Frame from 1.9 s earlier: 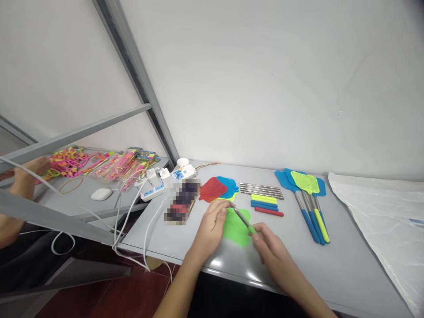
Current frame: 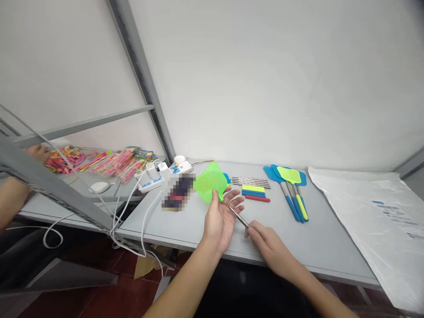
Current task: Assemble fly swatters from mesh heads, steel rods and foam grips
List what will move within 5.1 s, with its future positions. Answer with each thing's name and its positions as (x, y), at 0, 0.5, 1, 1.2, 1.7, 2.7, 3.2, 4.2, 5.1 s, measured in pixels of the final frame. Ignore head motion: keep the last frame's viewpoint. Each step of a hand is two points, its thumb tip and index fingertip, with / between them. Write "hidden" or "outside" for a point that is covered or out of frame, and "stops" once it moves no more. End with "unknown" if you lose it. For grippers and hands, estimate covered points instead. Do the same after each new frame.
green mesh swatter head: (211, 181) (214, 181) (210, 171) (211, 166) (217, 166) (219, 163) (179, 152) (152, 140) (188, 101)
telescopic steel rod with green grip: (242, 221) (244, 214) (234, 199) (234, 193) (243, 197) (257, 209) (239, 204) (227, 198) (240, 167)
left hand: (216, 189)/(229, 189) (221, 191)/(232, 190) (218, 178)/(232, 181) (219, 175)/(234, 181) (230, 184)/(242, 186) (251, 198)/(262, 207) (212, 178)/(221, 183) (197, 170)/(205, 178) (238, 157)/(244, 165)
right hand: (249, 230)/(249, 242) (249, 220)/(247, 233) (238, 203)/(240, 216) (237, 197)/(241, 210) (246, 198)/(242, 212) (264, 219)/(264, 233) (265, 227)/(269, 243) (283, 240)/(287, 251) (291, 221)/(291, 227)

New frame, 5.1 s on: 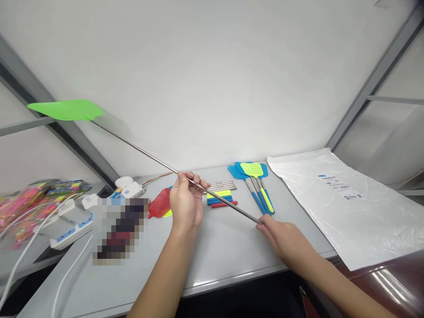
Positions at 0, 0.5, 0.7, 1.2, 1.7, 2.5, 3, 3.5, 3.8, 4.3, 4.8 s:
green mesh swatter head: (68, 110) (72, 118) (70, 110) (72, 122) (96, 124) (89, 121) (105, 124) (82, 132) (94, 142) (105, 145) (113, 139)
telescopic steel rod with green grip: (192, 182) (183, 174) (177, 171) (185, 178) (190, 182) (186, 177) (193, 179) (187, 183) (193, 187) (200, 189) (203, 189)
left hand: (184, 172)/(194, 179) (204, 179)/(216, 184) (206, 181)/(216, 189) (215, 186)/(230, 191) (214, 187)/(230, 191) (218, 185)/(223, 198) (230, 191)/(230, 209) (190, 180)/(199, 195) (200, 183)/(207, 196) (200, 183)/(209, 196) (216, 188)/(222, 205)
right hand: (260, 226)/(262, 231) (258, 214)/(262, 222) (259, 216)/(264, 225) (268, 218)/(269, 224) (258, 217)/(263, 227) (248, 211)/(250, 216) (248, 212)/(250, 217) (249, 215)/(248, 215) (252, 213)/(254, 217) (253, 212)/(255, 217) (248, 213)/(251, 218)

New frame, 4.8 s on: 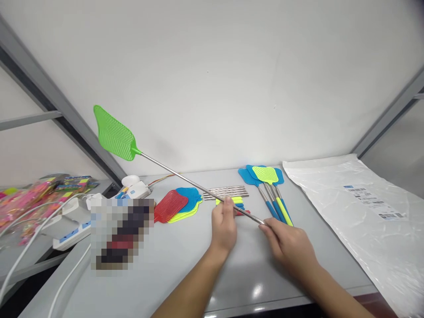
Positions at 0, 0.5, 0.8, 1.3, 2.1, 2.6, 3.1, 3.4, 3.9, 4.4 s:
green mesh swatter head: (116, 135) (110, 154) (117, 152) (163, 158) (164, 172) (203, 178) (193, 176) (196, 175) (222, 181) (229, 175)
telescopic steel rod with green grip: (213, 195) (210, 204) (212, 202) (233, 207) (238, 213) (254, 216) (247, 214) (249, 215) (261, 217) (263, 215)
left hand: (230, 197)/(235, 216) (175, 182)/(188, 197) (191, 186)/(203, 203) (239, 202)/(241, 220) (193, 183)/(209, 193) (223, 191)/(243, 190) (191, 180)/(192, 178) (200, 181)/(202, 181) (231, 191)/(231, 200) (252, 203)/(254, 210)
right hand: (264, 227)/(266, 233) (262, 231)/(265, 235) (264, 231)/(268, 237) (264, 228)/(267, 236) (263, 230)/(267, 238) (265, 227)/(269, 235) (262, 227)/(263, 233) (262, 230)/(264, 238) (265, 223)/(268, 234) (270, 220)/(265, 216)

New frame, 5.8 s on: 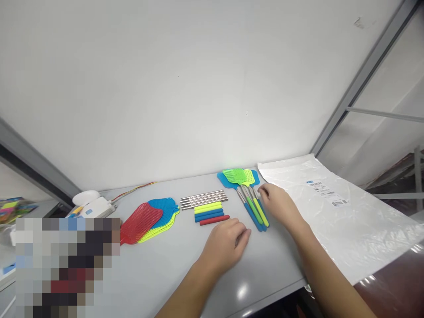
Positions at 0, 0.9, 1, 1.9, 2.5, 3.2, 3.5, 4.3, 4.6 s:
steel rod: hidden hidden hidden hidden hidden (228, 169) (238, 193) (231, 196) (218, 199)
red foam grip: (215, 220) (215, 220) (215, 220) (215, 220) (215, 220) (215, 220) (218, 229) (211, 233) (211, 248)
left hand: (247, 232)/(245, 243) (265, 216)/(258, 208) (265, 216)/(259, 208) (206, 217)/(204, 208) (211, 232)/(206, 229) (213, 233)/(207, 229) (213, 227)/(211, 227) (224, 235)/(215, 235) (215, 235)/(213, 237)
right hand: (261, 190)/(259, 195) (258, 206)/(258, 201) (258, 206)/(259, 200) (247, 219)/(245, 216) (203, 195)/(203, 198) (219, 176)/(220, 177) (236, 192)/(229, 198) (248, 171)/(238, 209) (230, 174)/(224, 214)

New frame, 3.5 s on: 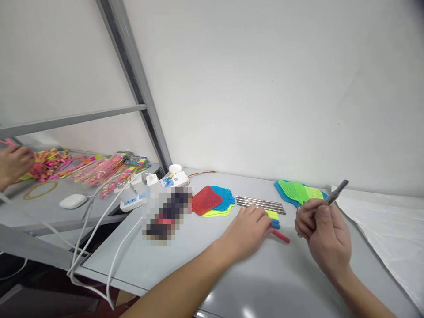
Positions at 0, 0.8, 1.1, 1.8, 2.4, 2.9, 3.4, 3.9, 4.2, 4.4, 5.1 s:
steel rod: (323, 208) (321, 208) (307, 205) (311, 208) (301, 210) (287, 212) (301, 211) (281, 216) (271, 217) (272, 218) (308, 212)
red foam grip: (277, 234) (272, 234) (269, 249) (271, 248) (272, 242) (272, 236) (262, 222) (252, 223) (248, 224) (249, 224) (294, 228)
left hand: (273, 229)/(268, 228) (289, 244)/(276, 239) (276, 238)/(274, 240) (277, 240)/(275, 243) (285, 246)/(280, 246) (280, 238)/(279, 244) (239, 194)/(263, 211) (233, 194)/(255, 209) (232, 195)/(254, 212) (234, 194)/(253, 212) (287, 243)/(277, 257)
right hand: (320, 206)/(307, 209) (359, 188)/(326, 226) (337, 185)/(309, 223) (337, 188)/(310, 226) (315, 196)/(298, 229) (287, 200)/(277, 207) (325, 182)/(318, 220) (291, 193)/(287, 231) (275, 197)/(276, 234) (277, 197)/(278, 233) (322, 176)/(328, 195)

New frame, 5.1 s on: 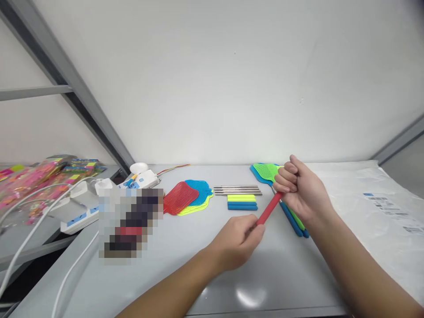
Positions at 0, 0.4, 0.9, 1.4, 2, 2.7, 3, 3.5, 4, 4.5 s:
steel rod: (280, 193) (276, 195) (255, 209) (249, 237) (217, 314) outside outside (147, 310) outside outside
red foam grip: (268, 210) (267, 214) (243, 235) (226, 295) outside outside outside outside hidden hidden
red mesh swatter head: (180, 198) (180, 198) (180, 198) (180, 198) (180, 198) (180, 198) (178, 202) (184, 196) (214, 196) (222, 194)
left hand: (263, 227)/(256, 243) (263, 233)/(248, 246) (249, 204)/(259, 218) (245, 234)/(245, 260) (211, 314)/outside (123, 312)/outside (131, 298)/outside (152, 279)/(165, 292) outside outside
right hand: (289, 155)/(296, 172) (285, 158)/(285, 176) (259, 177)/(247, 195) (266, 175)/(264, 195) (227, 257)/(206, 278) (140, 256)/(133, 278) (168, 220)/(171, 209) (184, 212)/(174, 211) (216, 228)/(193, 241) (231, 234)/(205, 245)

